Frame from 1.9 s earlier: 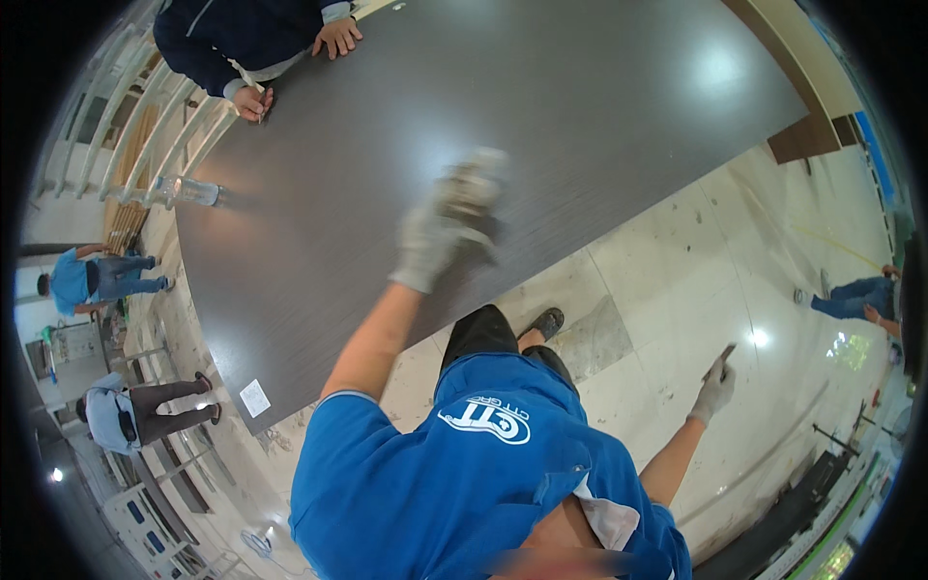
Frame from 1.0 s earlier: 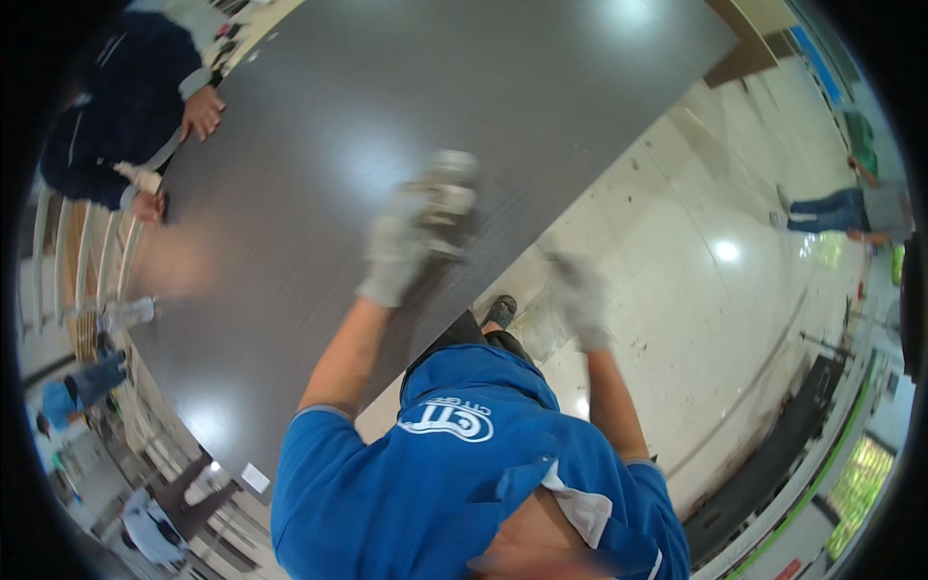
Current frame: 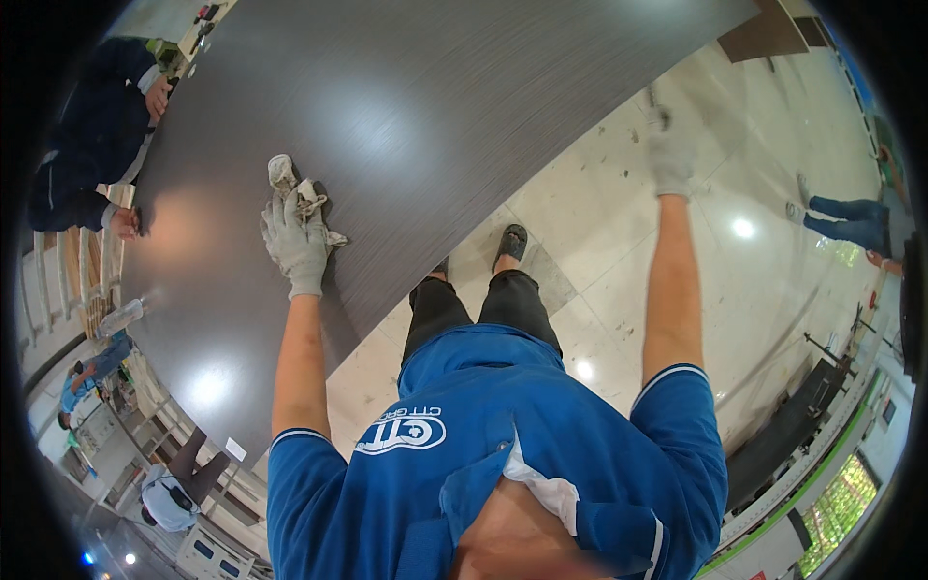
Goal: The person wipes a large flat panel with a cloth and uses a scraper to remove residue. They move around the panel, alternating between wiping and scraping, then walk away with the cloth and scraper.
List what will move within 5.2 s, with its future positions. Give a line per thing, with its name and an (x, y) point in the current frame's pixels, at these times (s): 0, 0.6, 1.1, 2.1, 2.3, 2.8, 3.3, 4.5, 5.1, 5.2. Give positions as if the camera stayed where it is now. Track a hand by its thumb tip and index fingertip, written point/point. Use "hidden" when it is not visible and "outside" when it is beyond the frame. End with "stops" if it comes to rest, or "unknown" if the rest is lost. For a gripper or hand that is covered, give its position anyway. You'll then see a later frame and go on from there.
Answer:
dirty white cloth: (302, 200) (296, 200) (296, 199) (297, 200) (297, 199) (308, 184) (323, 173) (309, 183) stops
small dark scraper: (657, 110) (681, 55) (665, 71) (540, 162) (549, 153) (553, 152) (557, 151) (546, 155) (543, 153) (431, 266)
left hand: (316, 209)/(295, 189) (310, 214)/(289, 190) (311, 211)/(289, 190) (310, 211)/(288, 189) (311, 210)/(290, 189) (322, 197)/(299, 178) (333, 183)/(310, 163) (322, 194)/(299, 175) stops
right hand: (643, 109)/(640, 104) (684, 67)/(682, 53) (647, 94)/(642, 82) (558, 166)/(554, 147) (564, 172)/(558, 152) (546, 206)/(540, 180) (500, 209)/(499, 195) (549, 175)/(545, 146) (538, 188)/(534, 167) (468, 265)/(457, 245)

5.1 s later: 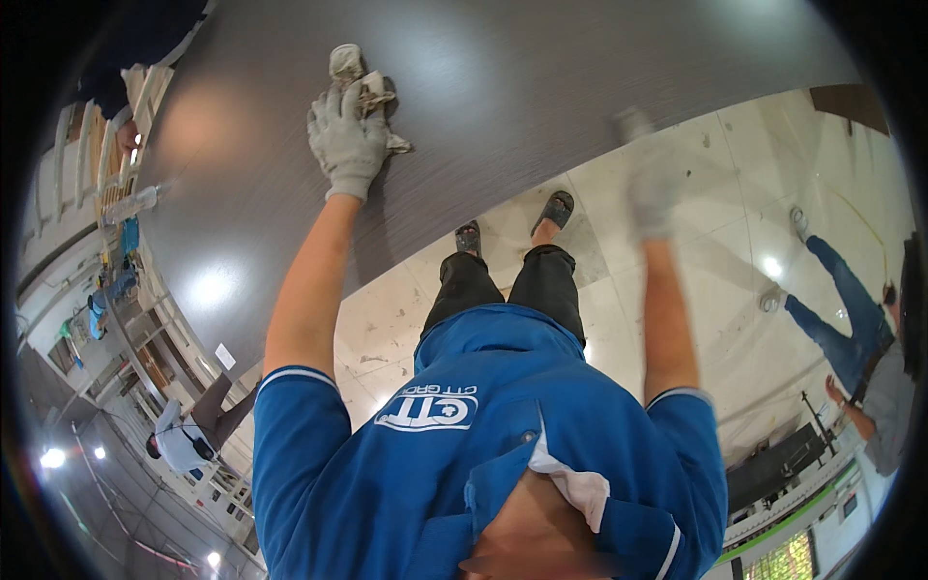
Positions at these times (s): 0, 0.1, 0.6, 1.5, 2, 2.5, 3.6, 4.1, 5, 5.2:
dirty white cloth: (368, 90) (373, 89) (289, 198) (320, 270) (638, 205) (339, 95) outside outside outside outside
small dark scraper: (631, 125) (482, 207) (383, 285) (655, 201) (715, 267) (531, 152) (822, 76) (708, 103) (717, 95) (675, 114)
left hand: (375, 110)/(356, 81) (379, 107)/(360, 77) (302, 209)/(283, 188) (334, 291)/(321, 261) (631, 229)/(652, 216) (359, 88)/(344, 66) outside outside outside outside
right hand: (617, 158)/(618, 136) (522, 216)/(516, 192) (423, 285)/(421, 275) (625, 212)/(650, 184) (707, 276)/(719, 260) (557, 154)/(552, 149) (811, 88)/(812, 75) (733, 117)/(724, 99) (725, 118)/(726, 95) (701, 141)/(698, 116)

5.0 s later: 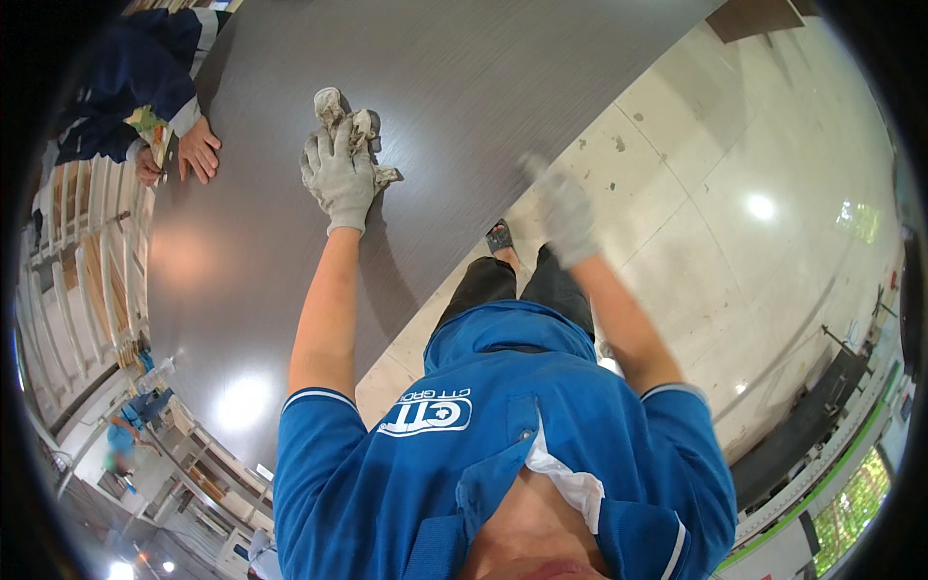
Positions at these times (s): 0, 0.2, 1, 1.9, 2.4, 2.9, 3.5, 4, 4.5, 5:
dirty white cloth: (355, 130) (353, 131) (354, 128) (342, 139) (416, 53) (430, 29) stops
small dark scraper: (532, 165) (509, 198) (462, 250) (469, 196) (627, 43) (718, 13) (729, 1) (673, 28) (730, 47) (647, 42)
left hand: (361, 142)/(345, 120) (359, 145)/(345, 121) (362, 142)/(347, 119) (355, 151)/(337, 131) (425, 67)/(405, 44) (444, 40)/(420, 19) (437, 44)/(412, 24) (439, 42)/(413, 22) stops
right hand: (550, 183)/(540, 160) (545, 209)/(533, 186) (491, 259)/(468, 247) (504, 215)/(476, 195) (644, 66)/(627, 42) (721, 23)/(710, 1) (724, 22)/outside (700, 36)/(680, 11) (726, 63)/(718, 40) (670, 44)/(653, 22)

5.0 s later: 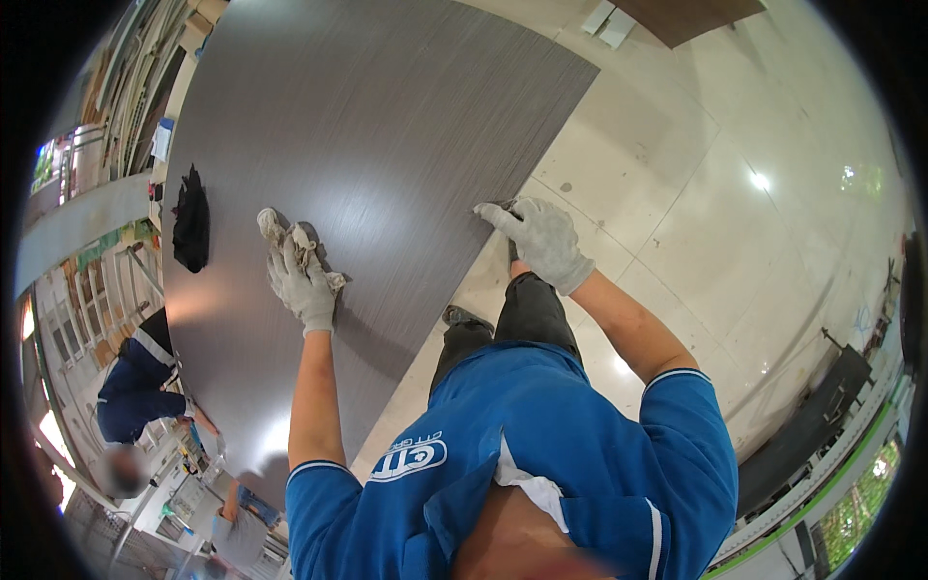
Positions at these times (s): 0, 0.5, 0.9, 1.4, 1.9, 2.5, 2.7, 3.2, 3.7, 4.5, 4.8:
dirty white cloth: (297, 244) (304, 231) (307, 223) (306, 219) (297, 305) (297, 308) (298, 305) (299, 336) (291, 356) (287, 377) (288, 365)
small dark scraper: (486, 209) (494, 202) (468, 245) (436, 291) (411, 329) (485, 217) (518, 169) (385, 409) (587, 184) (605, 58) (524, 146)
left hand: (314, 251)/(287, 234) (317, 239)/(293, 222) (319, 233)/(294, 216) (321, 227)/(298, 209) (310, 311)/(287, 299) (311, 313)/(289, 301) (311, 313)/(288, 300) (312, 339)/(292, 325) (301, 358)/(281, 348) (299, 378)/(276, 365) (300, 366)/(278, 357)
right hand: (524, 186)/(493, 170) (535, 195)/(511, 180) (505, 242)/(493, 225) (483, 277)/(467, 261) (443, 318)/(424, 309) (460, 324)/(450, 308) (535, 205)/(513, 177) (408, 404)/(384, 398) (592, 199)/(599, 185) (607, 71)/(600, 46) (538, 171)/(519, 141)

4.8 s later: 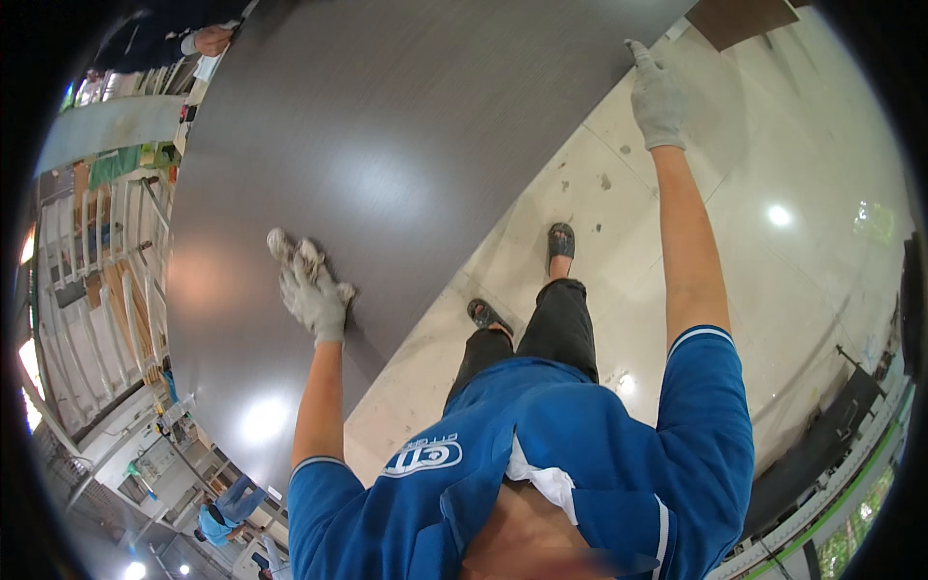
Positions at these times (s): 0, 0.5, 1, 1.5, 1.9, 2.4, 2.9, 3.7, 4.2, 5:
dirty white cloth: (306, 262) (322, 241) (306, 312) (312, 309) (308, 335) stops
small dark scraper: (631, 48) (591, 102) (541, 173) (436, 283) (389, 367) (362, 382) (366, 379) (391, 384) (403, 380) (418, 358)
left hand: (321, 265)/(295, 252) (338, 243)/(314, 227) (318, 316)/(299, 299) (324, 315)/(302, 298) (297, 359)/(276, 347) (371, 391)/(370, 380) (396, 416)/(382, 396) (380, 400)/(381, 391) (389, 410)/(389, 401) (387, 386)/(364, 368)
right hand: (641, 73)/(627, 43) (440, 331)/(426, 307) (530, 196)/(536, 178) (421, 322)/(420, 305) (401, 388)/(381, 351) (381, 400)/(351, 368) (378, 402)/(357, 365) (397, 402)/(377, 370) (406, 396)/(400, 373) (411, 370)/(420, 352)

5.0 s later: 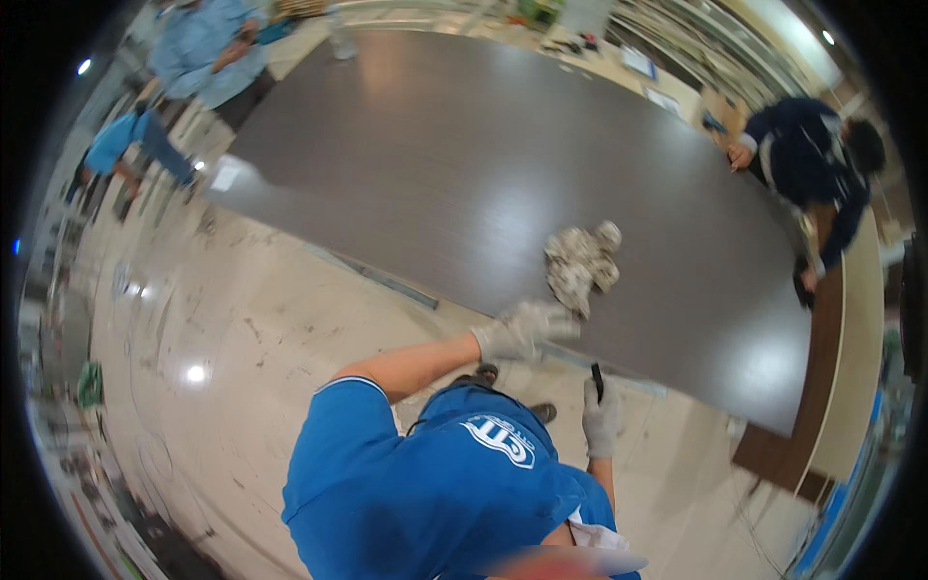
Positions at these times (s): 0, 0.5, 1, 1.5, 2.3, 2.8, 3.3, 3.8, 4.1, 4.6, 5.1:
dirty white cloth: (581, 262) (584, 296) (297, 200) (573, 329) (503, 299) (560, 318) (625, 345) (449, 253) (497, 275) (674, 377) (399, 228)
small dark scraper: (597, 381) (614, 407) (636, 396) (632, 382) (614, 376) (634, 429) (672, 424) (704, 377) (621, 362) (681, 454) (686, 413)
left hand: (550, 358)/(573, 333) (589, 306)/(601, 282) (318, 209)/(298, 200) (582, 339)/(587, 325) (497, 316)/(506, 305) (543, 339)/(568, 329) (613, 362)/(621, 363) (454, 271)/(467, 247) (493, 301)/(517, 279) (652, 393)/(663, 394) (431, 236)/(425, 233)
right hand: (586, 380)/(594, 380) (603, 403)/(606, 407) (632, 401)/(628, 399) (629, 388)/(623, 388) (614, 382)/(610, 381) (631, 432)/(628, 430) (661, 425)/(666, 418) (691, 368)/(689, 371) (622, 374)/(624, 373) (678, 454)/(677, 454) (682, 414)/(679, 414)

